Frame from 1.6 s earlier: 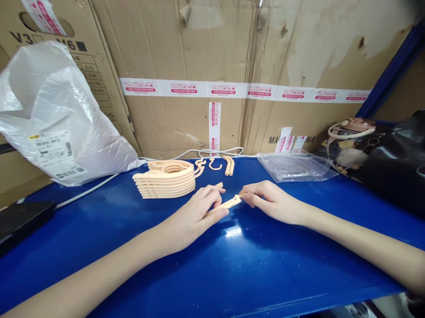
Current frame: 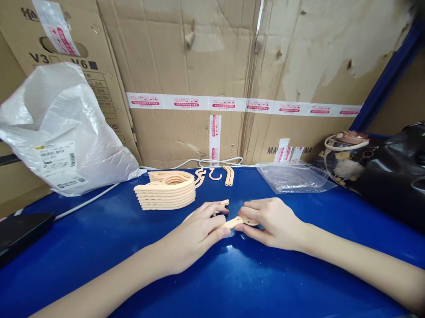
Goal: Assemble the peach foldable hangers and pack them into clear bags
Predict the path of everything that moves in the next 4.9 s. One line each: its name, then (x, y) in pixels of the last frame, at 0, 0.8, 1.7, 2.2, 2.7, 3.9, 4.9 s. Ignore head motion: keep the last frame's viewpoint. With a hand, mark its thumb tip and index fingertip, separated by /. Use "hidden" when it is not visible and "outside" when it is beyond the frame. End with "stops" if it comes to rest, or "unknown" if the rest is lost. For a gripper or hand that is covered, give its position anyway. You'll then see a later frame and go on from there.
peach foldable hanger: (230, 222) (227, 236) (226, 244) (222, 233) (232, 234) (229, 217) (164, 165)
left hand: (231, 229)/(238, 229) (216, 225)/(218, 231) (218, 219)/(222, 213) (204, 220)/(223, 219) (209, 230)/(235, 214) (233, 243)/(228, 201) (168, 172)/(167, 157)
right hand: (238, 226)/(249, 227) (252, 236)/(249, 238) (248, 270)/(243, 250) (253, 231)/(240, 241) (244, 210)/(240, 213) (238, 207)/(244, 215) (238, 221)/(229, 213)

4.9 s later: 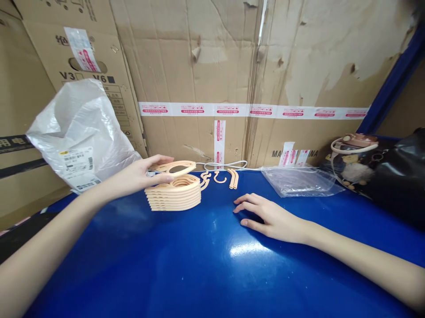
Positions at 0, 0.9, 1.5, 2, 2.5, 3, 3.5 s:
peach foldable hanger: (173, 169) (177, 178) stops
left hand: (177, 175)/(176, 162) (176, 187)/(179, 171) (177, 186)/(180, 170) (177, 187)/(179, 171) (178, 188)/(181, 171) (160, 171)/(162, 168) (165, 176)/(167, 175)

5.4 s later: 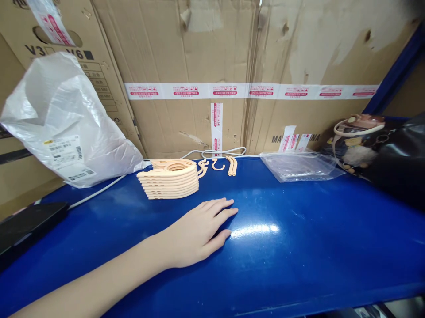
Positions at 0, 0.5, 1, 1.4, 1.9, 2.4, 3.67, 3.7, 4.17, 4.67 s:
curved peach hanger arm: (231, 164) (231, 164) (231, 164) (234, 166) (238, 226) (235, 228) (239, 220) stops
curved peach hanger arm: (235, 164) (235, 164) (235, 164) (238, 166) (237, 219) (231, 219) (239, 214) stops
peach hanger hook: (217, 166) (217, 166) (217, 166) (217, 166) (217, 166) (218, 168) (238, 188) stops
small notched peach hanger end pieces: (203, 168) (203, 168) (203, 168) (203, 168) (203, 168) (203, 168) (203, 168) (203, 168) (202, 169) (217, 186)

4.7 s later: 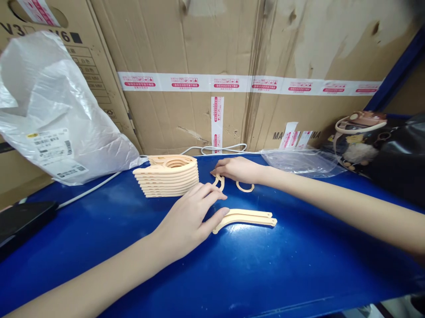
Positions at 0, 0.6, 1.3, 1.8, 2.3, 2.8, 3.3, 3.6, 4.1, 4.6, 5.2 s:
curved peach hanger arm: (244, 219) (244, 219) (244, 219) (244, 219) (244, 219) (250, 227) (236, 218) (202, 207) (213, 213) (213, 203) (222, 203)
peach hanger hook: (244, 187) (244, 187) (244, 187) (244, 187) (249, 188) (245, 171) (241, 172) (238, 174) stops
left hand: (227, 210)/(229, 201) (227, 213)/(221, 196) (228, 215)/(218, 192) (228, 213)/(223, 190) (226, 224)/(219, 227) (228, 230)/(221, 230) (227, 195)/(226, 201) (224, 192)/(219, 202) (230, 223)/(214, 223) (223, 205)/(214, 214) (225, 208)/(215, 217)
right hand: (220, 175)/(213, 177) (224, 179)/(218, 178) (225, 175)/(220, 176) (238, 167)/(234, 170) (249, 179)/(247, 181) (238, 184)/(236, 186) (235, 182)/(236, 190) (234, 187)/(233, 192) (234, 190)/(230, 189) (235, 193)/(230, 181) (235, 188)/(228, 172)

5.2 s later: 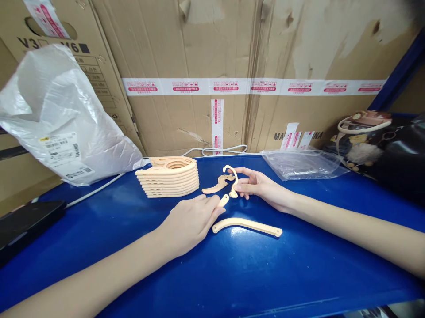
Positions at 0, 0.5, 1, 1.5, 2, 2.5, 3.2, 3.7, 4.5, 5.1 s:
curved peach hanger arm: (220, 204) (222, 205) (222, 206) (222, 207) (223, 207) (223, 209) (220, 208) (207, 216) (201, 224) (201, 224)
curved peach hanger arm: (246, 223) (246, 223) (246, 223) (246, 223) (246, 223) (246, 223) (246, 223) (235, 228) (241, 203) (238, 206)
peach hanger hook: (233, 178) (232, 179) (233, 181) (234, 181) (234, 181) (232, 184) (233, 180) (222, 176) (221, 181) (219, 178)
left hand: (222, 208)/(213, 217) (226, 210)/(216, 219) (227, 210)/(216, 217) (227, 212)/(214, 218) (225, 211)/(215, 216) (222, 214)/(217, 216) (231, 204)/(226, 212) (232, 202)/(224, 205) (226, 195)/(233, 204) (225, 196)/(232, 204)
right hand: (232, 189)/(227, 173) (233, 192)/(226, 176) (233, 194)/(230, 180) (233, 194)/(227, 170) (232, 194)/(223, 168) (231, 197)/(223, 172) (231, 198)/(228, 171) (239, 230)/(238, 230) (239, 212)/(237, 214) (235, 213)/(236, 218)

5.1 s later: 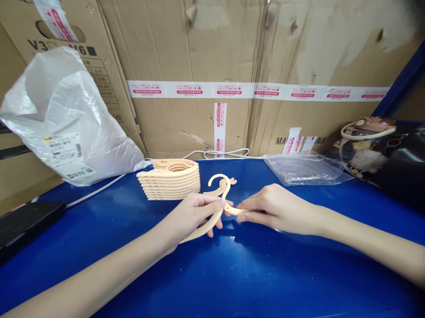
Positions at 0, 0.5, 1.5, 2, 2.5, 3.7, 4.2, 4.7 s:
curved peach hanger arm: (203, 230) (208, 224) (214, 222) (229, 234) (239, 216) (239, 215) (245, 208) (242, 208)
curved peach hanger arm: (240, 212) (239, 213) (243, 196) (244, 205) (251, 185) (253, 182) stops
peach hanger hook: (222, 184) (223, 188) (231, 195) (238, 202) (249, 189) (253, 186) stops
small notched peach hanger end pieces: (220, 188) (220, 188) (220, 188) (220, 188) (220, 188) (222, 190) (224, 195) (225, 196)
left hand: (228, 201)/(234, 210) (229, 205)/(227, 226) (231, 220)/(218, 228) (241, 239)/(231, 238) (238, 218)/(239, 221) (221, 184)/(230, 179) (224, 199)/(219, 212) (233, 209)/(218, 222)
right hand: (238, 219)/(238, 224) (240, 218)/(250, 225) (241, 203)/(244, 190) (243, 203)/(244, 200) (256, 190)/(255, 186) (242, 218)/(245, 217) (243, 213)/(240, 207) (242, 216)/(237, 210)

